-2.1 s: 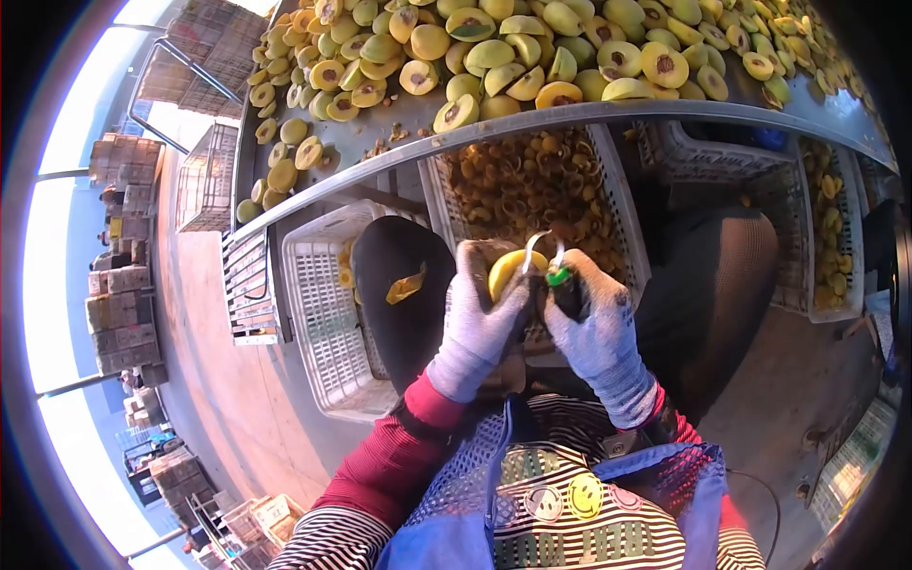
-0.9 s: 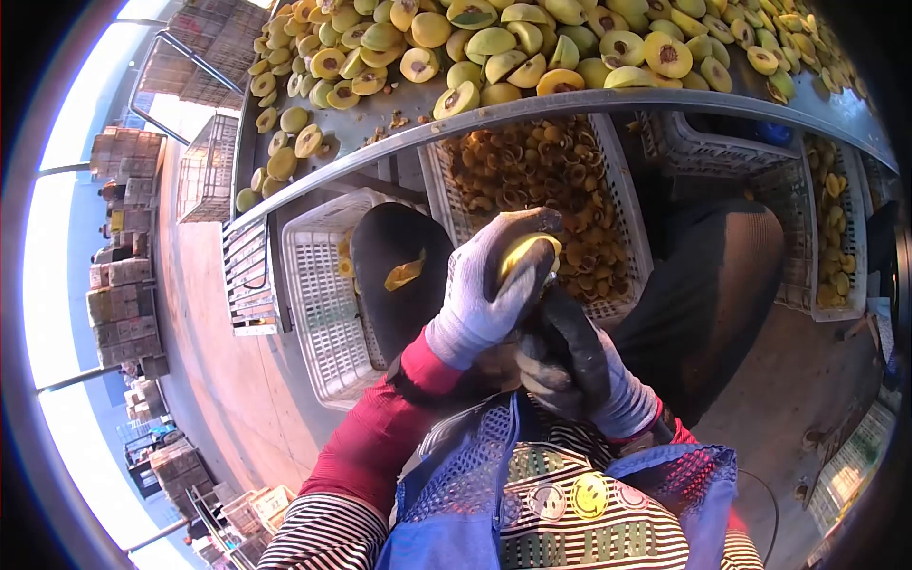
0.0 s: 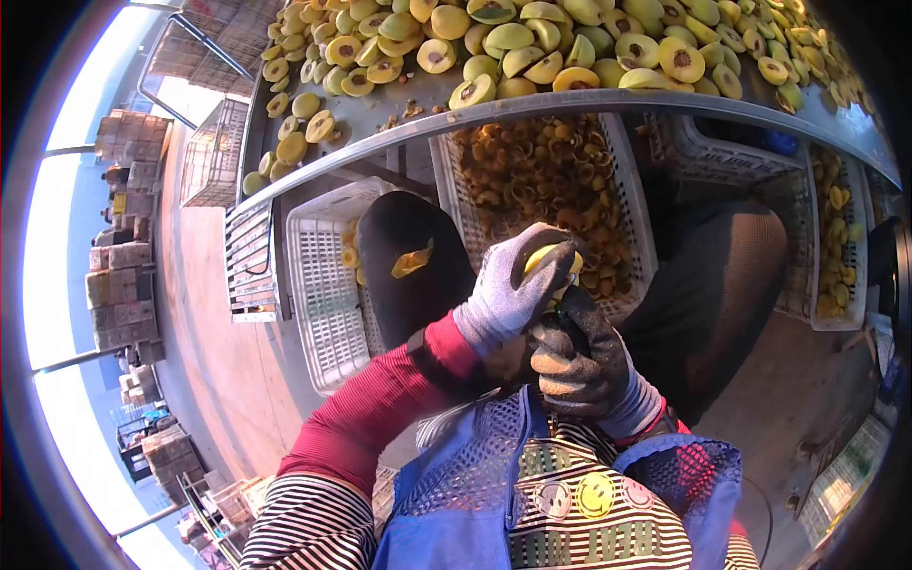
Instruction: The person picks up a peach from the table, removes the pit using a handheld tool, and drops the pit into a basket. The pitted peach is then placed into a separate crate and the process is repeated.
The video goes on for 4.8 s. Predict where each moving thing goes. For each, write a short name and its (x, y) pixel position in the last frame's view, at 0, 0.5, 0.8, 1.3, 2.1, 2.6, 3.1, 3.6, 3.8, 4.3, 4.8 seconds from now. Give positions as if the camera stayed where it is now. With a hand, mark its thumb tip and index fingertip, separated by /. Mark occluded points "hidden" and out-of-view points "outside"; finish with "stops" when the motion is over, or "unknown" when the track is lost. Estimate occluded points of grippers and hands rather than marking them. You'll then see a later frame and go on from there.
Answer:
green-collared metal loop pitting tool: (561, 308) (563, 313) (565, 309) (563, 315) (583, 280) (567, 257) (604, 179) (583, 211) (554, 264) (573, 278) (581, 274)
yellow-green peach half: (553, 265) (557, 268) (563, 260) (570, 275) (509, 255) hidden hidden hidden hidden hidden hidden
yellow-green peach half: (472, 93) (472, 93) (472, 93) (472, 93) (472, 93) (472, 93) (561, 172) (523, 210) (537, 220) (547, 242) (568, 245)
left hand: (568, 260)/(570, 243) (573, 253)/(578, 247) (579, 254)/(585, 239) (569, 258)/(577, 262) (474, 223)/(500, 225) (435, 103)/(411, 91) (555, 184)/(556, 127) (521, 205)/(532, 202) (517, 217)/(527, 208) (526, 226)/(543, 222) (572, 222)/(578, 225)
right hand: (570, 296)/(567, 339) (574, 293)/(574, 346) (574, 291)/(571, 344) (578, 296)/(571, 355) (598, 275)/(568, 300) (568, 270)/(550, 285) (594, 191)/(577, 191) (555, 232)/(570, 194) (541, 267)/(556, 232) (557, 294)/(566, 268) (580, 289)/(559, 288)

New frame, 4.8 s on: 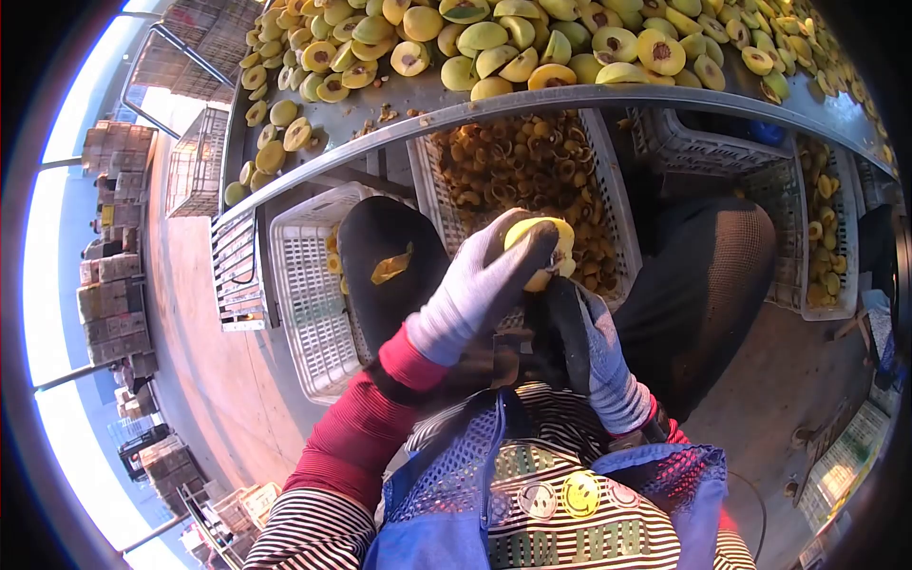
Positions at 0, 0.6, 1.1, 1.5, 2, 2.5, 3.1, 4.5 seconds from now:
green-collared metal loop pitting tool: (556, 278) (541, 323) (538, 301) (525, 278) (526, 238) (545, 251) (563, 232) (548, 285)
yellow-green peach half: (540, 249) (536, 268) (443, 275) hidden hidden hidden hidden hidden
yellow-green peach half: hidden hidden hidden hidden outside (416, 58) (524, 230) (534, 253)
left hand: (543, 226)/(552, 228) (549, 267)/(549, 238) (395, 259)/(429, 245) (340, 104)/(318, 84) outside (435, 73)/(401, 43) (484, 162)/(521, 180) (513, 254)/(520, 216)
right hand: (555, 293)/(535, 292) (550, 294)/(553, 346) (558, 285)/(545, 334) (540, 267)/(519, 311) (532, 240)/(518, 275) (549, 248)/(529, 287) (537, 256)/(547, 218) (531, 323)/(537, 287)

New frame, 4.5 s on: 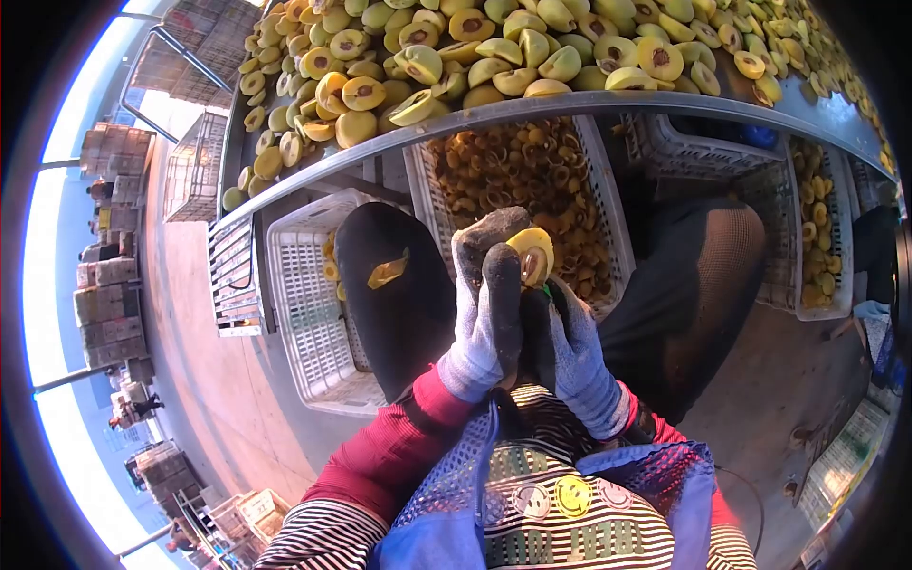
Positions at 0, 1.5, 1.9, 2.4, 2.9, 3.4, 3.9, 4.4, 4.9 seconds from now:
green-collared metal loop pitting tool: (543, 288) (544, 321) (541, 329) (566, 282) (565, 267) (563, 252) (561, 235) (589, 233) (555, 279)
yellow-green peach half: (529, 256) (547, 284) (544, 294) (437, 270) hidden hidden hidden hidden hidden
orange-yellow peach half: hidden hidden hidden hidden hidden (425, 109) (532, 232) (529, 254) (533, 246)
left hand: (509, 257)/(515, 221) (547, 264)/(547, 241) (528, 254)/(554, 256) (386, 240)/(435, 238) (305, 216)/(274, 213) (426, 94)/(393, 65) (510, 211)/(514, 206) (512, 221)/(532, 224) (499, 231)/(522, 227)
right hand: (526, 326)/(532, 290) (559, 300)/(551, 355) (563, 307)/(559, 369) (580, 279)/(564, 305) (518, 280)/(500, 297) (534, 276)/(516, 284) (533, 262)/(552, 215) (574, 253)/(569, 245) (547, 293)/(551, 266)

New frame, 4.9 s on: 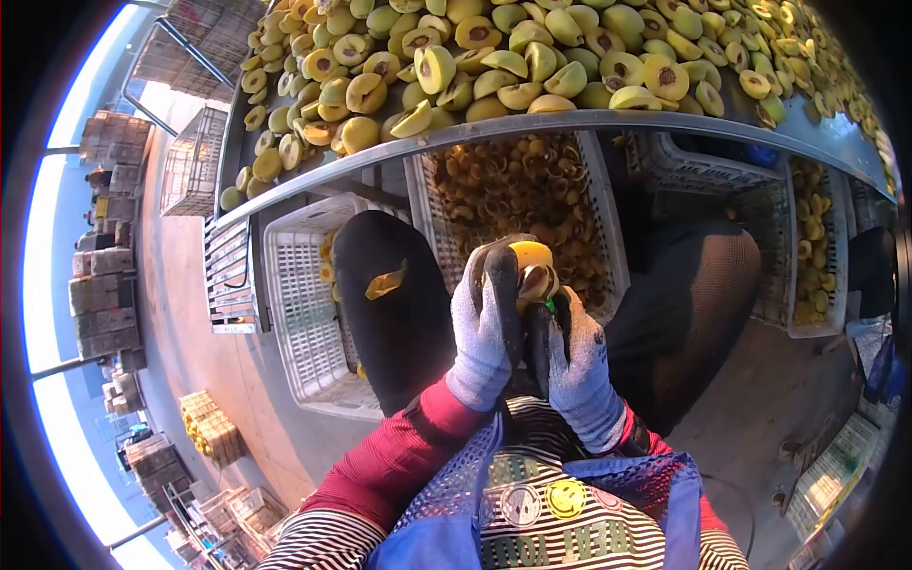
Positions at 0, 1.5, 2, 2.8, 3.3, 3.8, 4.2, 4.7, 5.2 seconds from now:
green-collared metal loop pitting tool: (550, 301) (546, 270) (570, 234) (542, 289) (521, 325) (529, 309) (522, 298) (579, 220) (562, 246)
yellow peach half: hidden (428, 90) (522, 239) (538, 277) (529, 284) (391, 287) hidden hidden hidden
large yellow-green peach half: (435, 68) (435, 68) (435, 68) (435, 68) (435, 68) (435, 68) (435, 68) (532, 217) (489, 252)
left hand: (498, 254)/(520, 248) (446, 115)/(422, 94) (514, 230)/(515, 202) (520, 251)/(531, 240) (518, 277)/(521, 257) (354, 274)/(377, 262) (406, 98)/(377, 84) (528, 256)/(545, 147) (475, 231)/(492, 220)
right hand: (542, 314)/(546, 288) (562, 273)/(529, 293) (542, 258)/(539, 249) (532, 321)/(524, 318) (550, 310)/(543, 355) (546, 299)/(534, 331) (531, 290)/(506, 322) (564, 228)/(559, 225) (546, 260)/(552, 245)

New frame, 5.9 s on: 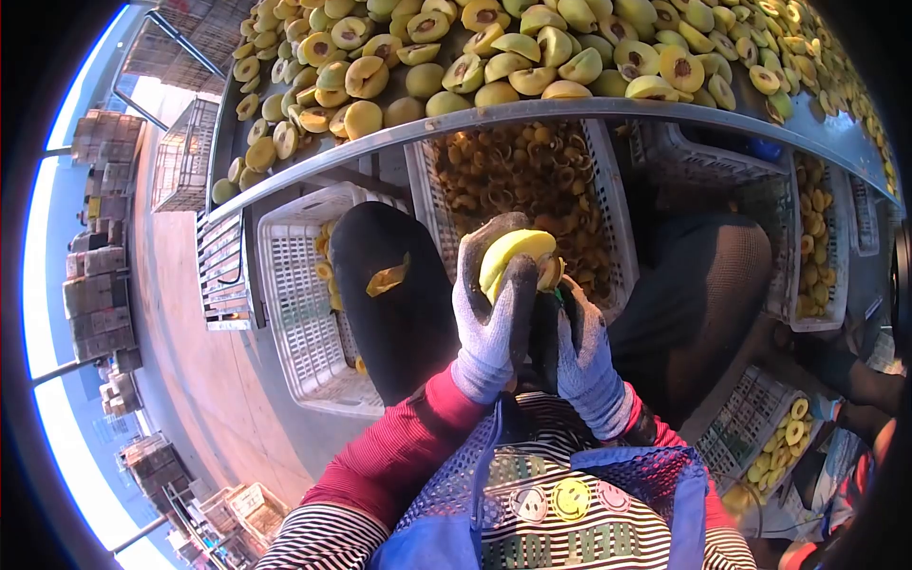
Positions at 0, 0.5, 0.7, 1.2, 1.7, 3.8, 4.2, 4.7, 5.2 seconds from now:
green-collared metal loop pitting tool: (556, 292) (544, 285) (548, 292) (560, 311) (574, 333) (600, 360) (582, 325) (525, 335) (556, 260)
large yellow-green peach half: (519, 264) (525, 267) (538, 265) (568, 271) (572, 281) (503, 266) (440, 305) hidden hidden
left hand: (528, 261)/(515, 226) (540, 244)/(543, 235) (556, 266)/(544, 233) (583, 259)/(587, 247) (595, 272)/(594, 256) (493, 245)/(517, 236) (381, 289)/(440, 251) (508, 314)/(503, 290) (382, 112)/(348, 103)
right hand: (551, 308)/(549, 277) (547, 295)/(524, 305) (555, 311)/(530, 335) (585, 298)/(565, 349) (582, 310)/(584, 375) (615, 342)/(594, 385) (596, 311)/(564, 356) (548, 316)/(518, 376) (566, 260)/(541, 294)

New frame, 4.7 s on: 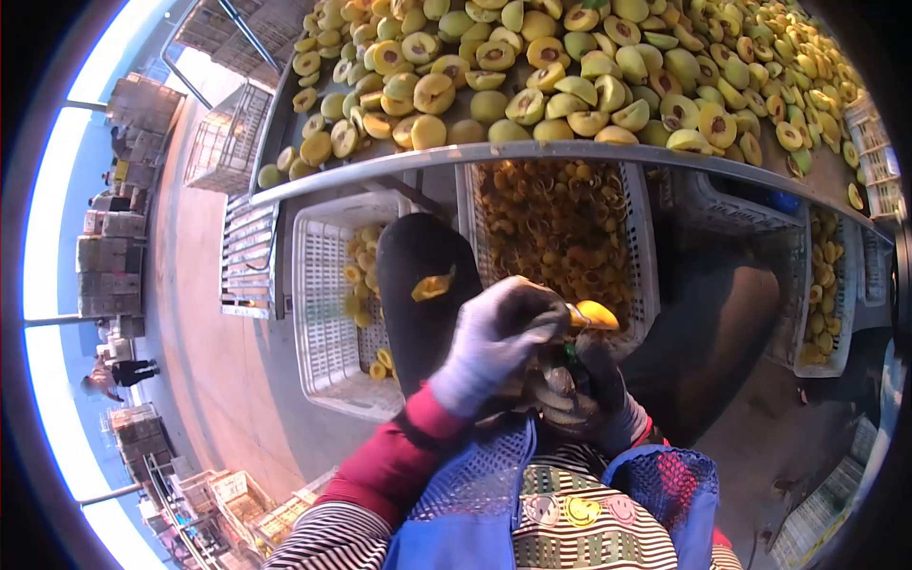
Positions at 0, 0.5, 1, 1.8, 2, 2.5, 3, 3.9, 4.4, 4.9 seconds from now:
green-collared metal loop pitting tool: (570, 346) (594, 287) (625, 242) (577, 312) (570, 315) (579, 327) hidden hidden (597, 358) (598, 330)
orange-yellow peach half: (429, 133) (431, 126) (588, 272) (568, 278) (573, 283) (587, 296) (589, 305) (583, 315) (600, 320) (432, 286)
left hand: (557, 326)/(554, 305) (447, 129)/(414, 115) (579, 298)/(598, 248) (550, 259)/(564, 257) (560, 264)/(571, 261) (576, 287)/(580, 280) (585, 298)/(582, 289) (589, 294)/(597, 289) (602, 326)/(606, 301) (430, 270)/(426, 249)
right hand: (591, 331)/(560, 383) (603, 288)/(578, 316) (620, 262)/(592, 264) (572, 332)/(577, 304) (560, 340)/(557, 319) (569, 352)/(566, 336) (571, 361)/(565, 342) (583, 362)/(562, 366) (616, 346)/(612, 397) (613, 322)/(600, 361)

